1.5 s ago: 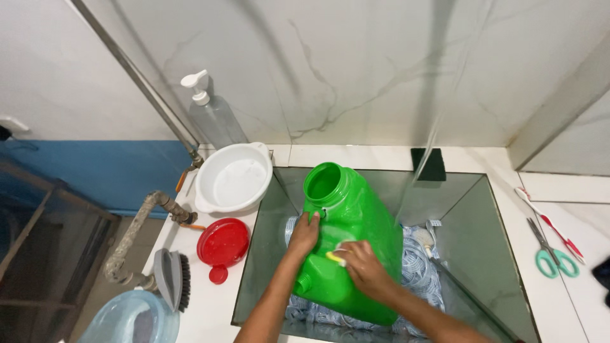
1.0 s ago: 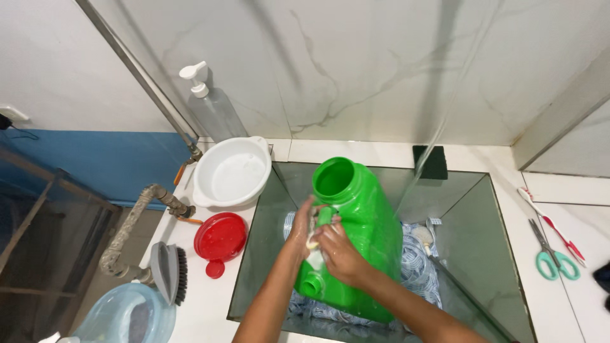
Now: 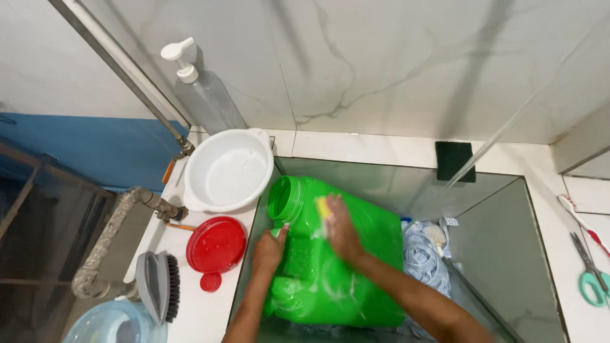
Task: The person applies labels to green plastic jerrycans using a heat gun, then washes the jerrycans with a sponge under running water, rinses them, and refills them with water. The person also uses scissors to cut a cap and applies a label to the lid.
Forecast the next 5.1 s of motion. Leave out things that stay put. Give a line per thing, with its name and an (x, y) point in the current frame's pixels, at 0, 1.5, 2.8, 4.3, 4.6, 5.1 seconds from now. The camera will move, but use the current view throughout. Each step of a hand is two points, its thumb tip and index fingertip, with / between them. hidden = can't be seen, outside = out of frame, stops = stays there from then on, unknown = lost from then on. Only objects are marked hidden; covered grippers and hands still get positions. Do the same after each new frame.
green plastic jerrycan: (335, 253) (371, 267) (370, 264) (376, 269) (389, 269) (390, 269)
yellow and green sponge: (324, 209) (373, 211) (379, 195) (396, 239) (459, 198) (429, 190)
left hand: (285, 229)/(272, 239) (349, 226)/(344, 211) (347, 244)/(340, 224) (351, 205)/(337, 189) (392, 243)/(370, 225) (395, 247)/(388, 234)
right hand: (332, 229)/(333, 214) (388, 228)/(385, 215) (388, 198)/(384, 191) (399, 264)/(392, 230) (467, 207)/(460, 199) (416, 204)/(424, 204)

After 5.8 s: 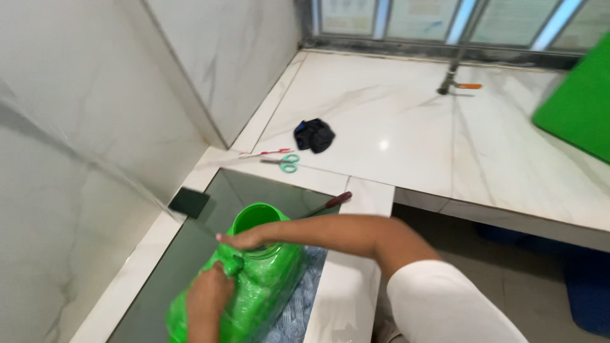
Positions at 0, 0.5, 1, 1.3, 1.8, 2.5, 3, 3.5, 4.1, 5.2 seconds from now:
green plastic jerrycan: (243, 284) (232, 281) (229, 268) (228, 266) (215, 280) (220, 291) (215, 296) (217, 271) (226, 265) (229, 232)
yellow and green sponge: hidden hidden (191, 233) (184, 229) (171, 223) outside outside stops
left hand: (229, 279)/(222, 274) (217, 276)/(212, 274) (227, 261)/(216, 262) (214, 253)/(202, 268) (179, 273)/(188, 290) (169, 301)/(183, 285) (167, 308)/(191, 306) (182, 255)/(182, 268) (200, 255)/(193, 268) (203, 212)/(189, 204)
right hand: (222, 238)/(232, 242) (239, 273)/(252, 259) (162, 230)/(171, 231) (180, 257)/(177, 247) (179, 234)/(171, 217) (155, 303)/(175, 292) (114, 263)/(116, 273) (169, 202)/(171, 210) (146, 197)/(148, 208) (154, 205)/(152, 212)

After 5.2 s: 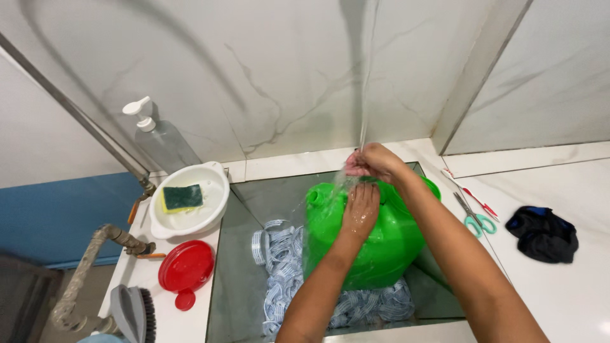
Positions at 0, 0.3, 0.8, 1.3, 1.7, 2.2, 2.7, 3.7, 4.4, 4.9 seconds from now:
green plastic jerrycan: (370, 233) (362, 234) (350, 240) (342, 238) (340, 239) (338, 241) (339, 241) (367, 237) (349, 240) (322, 243)
red and white toothbrush: (469, 193) (469, 193) (458, 173) (372, 222) (371, 223) (418, 201) (482, 198) stops
left hand: (372, 201)/(371, 185) (368, 200)/(358, 188) (351, 213)/(336, 206) (336, 210)/(332, 205) (329, 210)/(327, 207) (321, 212)/(317, 208) (327, 223)/(321, 219) (374, 206)/(366, 191) (349, 220)/(339, 211) (248, 261)/(263, 264)
right hand: (354, 163)/(348, 166) (369, 159)/(365, 163) (465, 190)/(467, 189) (382, 243)/(370, 212) (380, 237)/(368, 213) (438, 225)/(422, 202) (352, 171)/(345, 171) (357, 157)/(347, 168) (352, 214)/(344, 181) (333, 194)/(330, 161)

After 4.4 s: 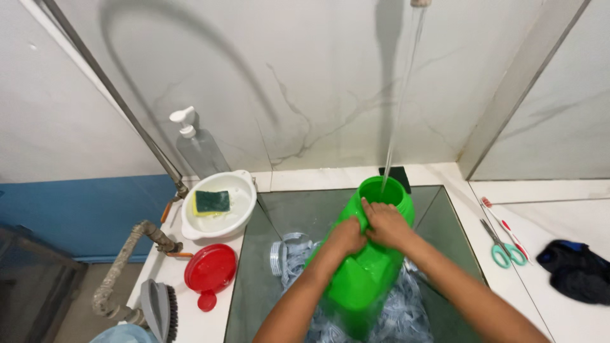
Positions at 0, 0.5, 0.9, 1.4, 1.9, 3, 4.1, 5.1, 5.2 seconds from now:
green plastic jerrycan: (367, 257) (344, 255) (347, 250) (333, 237) (356, 235) (363, 259) (328, 251) (308, 257) (310, 261)
left hand: (368, 237)/(358, 228) (265, 268)/(278, 274) (265, 281)/(285, 282) (215, 272)/(240, 262) (310, 157)/(323, 141) (351, 233)/(339, 221) (281, 276)/(277, 256) (230, 309)/(230, 276) (229, 308)/(229, 275)
right hand: (371, 231)/(366, 199) (358, 208)/(358, 176) (373, 154)/(386, 147) (392, 169)/(401, 160) (385, 252)/(376, 246) (360, 206)/(359, 194) (383, 193)/(383, 173) (396, 203)/(371, 213) (395, 199)/(370, 209)

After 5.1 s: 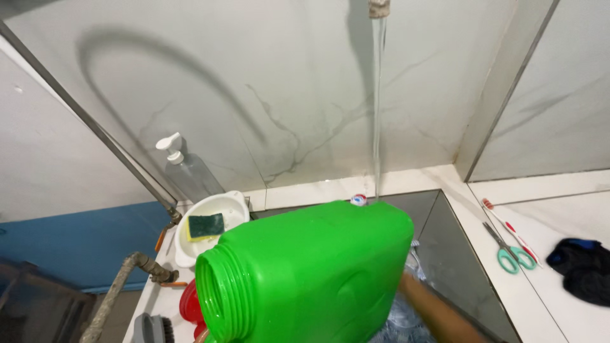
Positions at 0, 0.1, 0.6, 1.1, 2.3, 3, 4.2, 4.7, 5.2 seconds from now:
green plastic jerrycan: (310, 274) (313, 279) (295, 275) (297, 280) (263, 288) (238, 303) (248, 299) (250, 298) (270, 301)
dark green scouring pad: hidden hidden hidden (389, 230) (382, 190) stops
teal-handled scissors: (509, 251) (509, 251) (509, 251) (509, 251) (485, 250) (411, 272) (412, 293) (425, 286) (376, 244)
left hand: (233, 335)/(231, 300) (232, 335)/(230, 300) (231, 329)/(231, 295) (232, 326)/(232, 294) (169, 291)/(162, 276) (142, 295)/(140, 287) (159, 283)/(160, 265) (144, 286)/(143, 265) (173, 313)/(169, 300)
right hand: (396, 210)/(372, 223) (394, 206)/(370, 219) (383, 234)/(359, 254) (401, 219)/(395, 229) (491, 263)/(501, 262) (424, 284)/(417, 263) (427, 303)/(427, 286) (412, 295)/(413, 283) (378, 250)/(385, 244)

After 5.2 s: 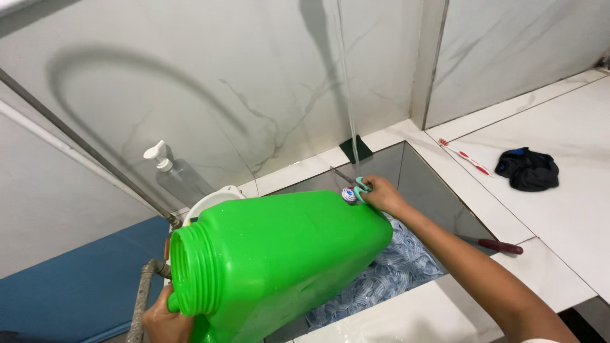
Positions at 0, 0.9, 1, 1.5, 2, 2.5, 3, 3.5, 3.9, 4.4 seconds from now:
green plastic jerrycan: (278, 259) (294, 260) (292, 258) (308, 244) (347, 225) (360, 215) (361, 217) (353, 211) (325, 130) (358, 180)
teal-handled scissors: (356, 185) (387, 183) (387, 185) (383, 173) (444, 153) (458, 172) stops
left hand: (194, 292)/(185, 283) (216, 285)/(203, 271) (216, 283)/(205, 272) (243, 266)/(236, 266) (324, 212)/(313, 212) (347, 185)/(335, 181) (350, 185)/(335, 189) (269, 236)/(267, 229) (194, 265)/(197, 264) (197, 273)/(194, 265)
right hand: (359, 193)/(364, 186) (383, 190)/(392, 194) (382, 193)/(385, 190) (379, 182)/(388, 182) (436, 168)/(438, 165) (340, 147)/(337, 153) (341, 155)/(339, 154) (339, 182)/(338, 159) (373, 91)/(372, 75) (370, 190)/(369, 180)

